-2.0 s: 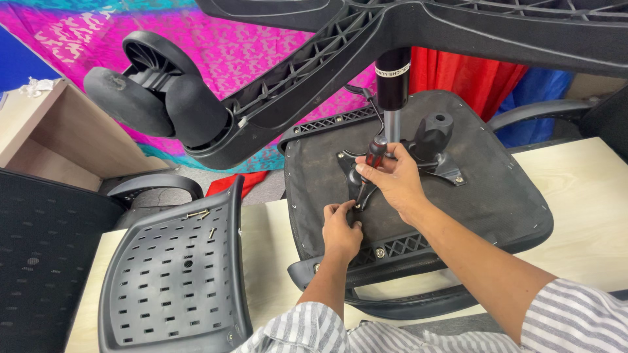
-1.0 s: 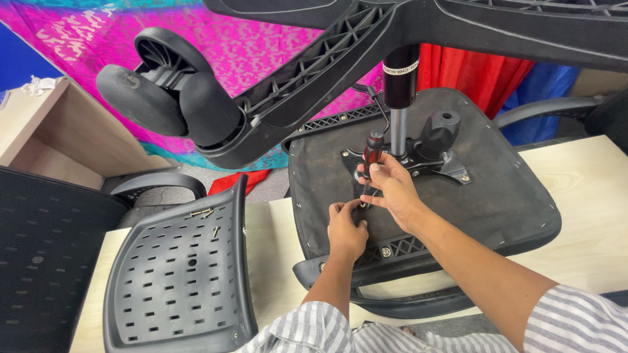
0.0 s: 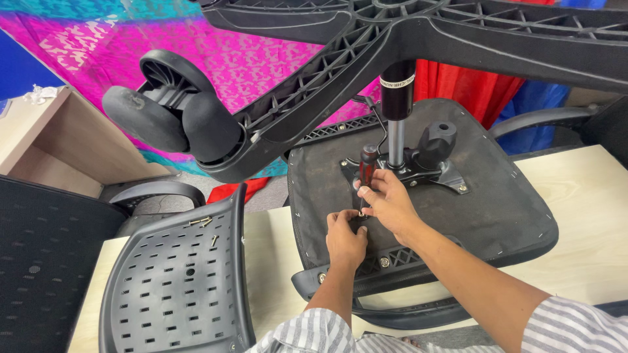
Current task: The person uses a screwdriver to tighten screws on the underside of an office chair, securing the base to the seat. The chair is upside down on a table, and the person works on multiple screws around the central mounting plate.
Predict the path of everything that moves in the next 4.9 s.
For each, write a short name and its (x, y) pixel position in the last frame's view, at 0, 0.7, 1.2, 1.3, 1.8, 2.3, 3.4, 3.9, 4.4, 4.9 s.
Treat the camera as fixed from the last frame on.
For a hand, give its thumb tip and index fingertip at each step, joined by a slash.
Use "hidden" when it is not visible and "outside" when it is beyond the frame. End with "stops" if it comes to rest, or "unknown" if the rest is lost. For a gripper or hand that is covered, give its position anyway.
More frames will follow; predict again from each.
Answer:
red and black screwdriver: (366, 173) (375, 169) (376, 173) (377, 173) (369, 170) (380, 176) (376, 174) (366, 175) (374, 166) (368, 166)

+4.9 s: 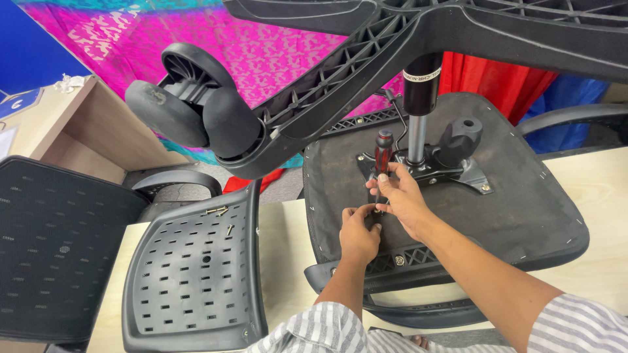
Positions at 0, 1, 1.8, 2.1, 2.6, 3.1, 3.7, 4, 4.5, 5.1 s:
red and black screwdriver: (383, 161) (375, 167) (378, 166) (373, 171) (377, 171) (389, 178) (388, 178) (382, 171) (376, 178) (380, 172)
left hand: (378, 228)/(373, 207) (377, 229)/(370, 209) (372, 222)/(368, 209) (372, 219)/(369, 208) (377, 214)/(372, 209) (374, 210)/(366, 210) (373, 211)/(371, 205) (380, 211)/(376, 205) stops
right hand: (381, 177)/(378, 171) (379, 181)/(368, 175) (382, 177)/(367, 175) (371, 183)/(363, 180) (373, 189)/(378, 171) (373, 187)/(384, 175) (380, 173)/(394, 176) (378, 175)/(398, 174) (393, 184)/(378, 180) (359, 164)/(405, 156)

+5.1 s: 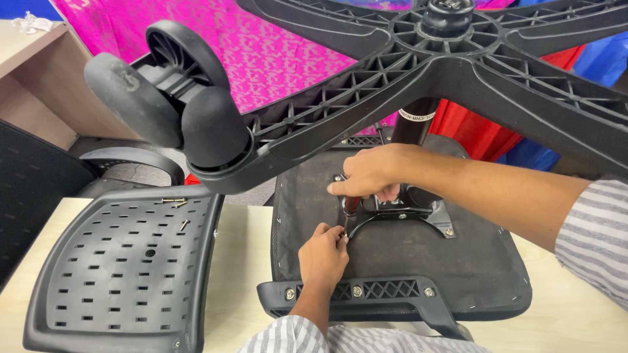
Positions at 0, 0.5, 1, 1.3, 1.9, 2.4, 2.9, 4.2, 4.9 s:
red and black screwdriver: (351, 203) (354, 207) (347, 205) (352, 210) (341, 208) (352, 210) (347, 217) (344, 201) (350, 201)
right hand: (332, 191)/(379, 193) (361, 206)/(368, 199) (357, 219)/(358, 202) (355, 201)/(362, 197) (352, 205)/(339, 207) (350, 200)/(361, 203) (357, 216)/(349, 203) (339, 196)/(333, 182) (352, 195)/(339, 176)

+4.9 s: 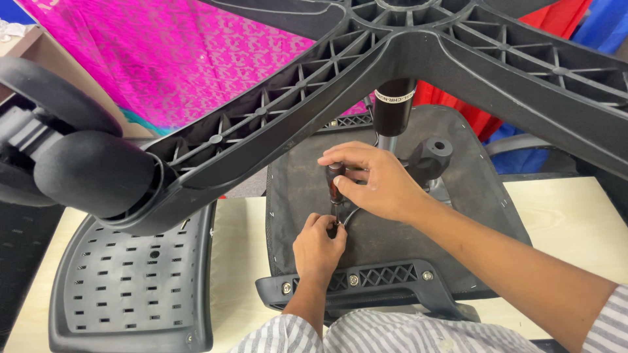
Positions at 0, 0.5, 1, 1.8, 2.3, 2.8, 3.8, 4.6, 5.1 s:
red and black screwdriver: (336, 188) (338, 192) (341, 189) (344, 188) (342, 189) (339, 188) (332, 206) stops
left hand: (341, 225)/(335, 220) (342, 226)/(335, 221) (341, 225)/(335, 222) (342, 225)/(336, 222) (342, 226)/(337, 222) (338, 224)/(337, 215) (331, 228)/(332, 217) (323, 212)/(330, 215) (318, 210)/(329, 217)
right hand: (337, 181)/(322, 162) (337, 184)/(341, 143) (330, 188)/(332, 167) (348, 179)/(344, 146) (329, 185)/(335, 163) (345, 188)/(338, 160) (326, 179)/(345, 174) (331, 216)/(343, 199) (331, 188)/(340, 186)

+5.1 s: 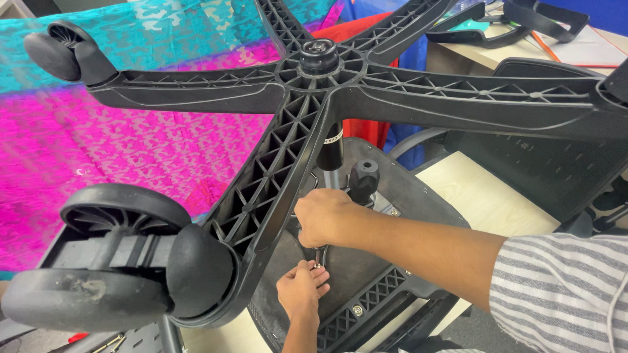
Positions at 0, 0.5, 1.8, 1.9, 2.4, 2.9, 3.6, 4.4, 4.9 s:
red and black screwdriver: (317, 252) (299, 243) (303, 243) (306, 245) (316, 236) (322, 232) (321, 242) (325, 258) (326, 242)
right hand: (313, 235)/(319, 230) (308, 245)/(294, 236) (316, 238)/(293, 236) (312, 239)/(290, 241) (302, 216)/(310, 202) (339, 224)/(320, 218) (339, 232)/(323, 241) (311, 240)/(337, 232) (335, 246)/(323, 225)

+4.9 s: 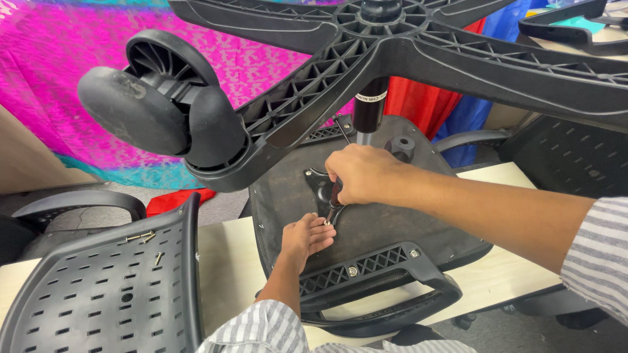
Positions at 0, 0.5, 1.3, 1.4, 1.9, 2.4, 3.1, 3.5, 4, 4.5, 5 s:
red and black screwdriver: (336, 194) (330, 198) (327, 205) (327, 205) (326, 193) (328, 186) (333, 206) (292, 240) (249, 320) (224, 334) (236, 302)
small metal screw: (327, 223) (328, 222) (327, 222) (327, 222) (331, 221) (327, 217) (319, 225) (276, 243) (222, 330) (202, 341) (138, 338)
left hand: (313, 214)/(324, 221) (313, 212)/(325, 221) (312, 213)/(324, 221) (312, 213)/(324, 221) (314, 213)/(327, 221) (315, 214)/(325, 216) (317, 225)/(318, 222) (275, 247)/(274, 243) (223, 334)/(220, 329) (204, 344)/(200, 340) (211, 330)/(208, 320)
right hand: (343, 200)/(338, 177) (343, 203)/(326, 193) (333, 191)/(332, 171) (336, 188)/(327, 170) (331, 191)/(319, 178) (337, 182)/(322, 169) (348, 210)/(331, 198) (303, 242)/(286, 227) (266, 322)/(242, 308) (238, 338)/(215, 322) (244, 314)/(231, 291)

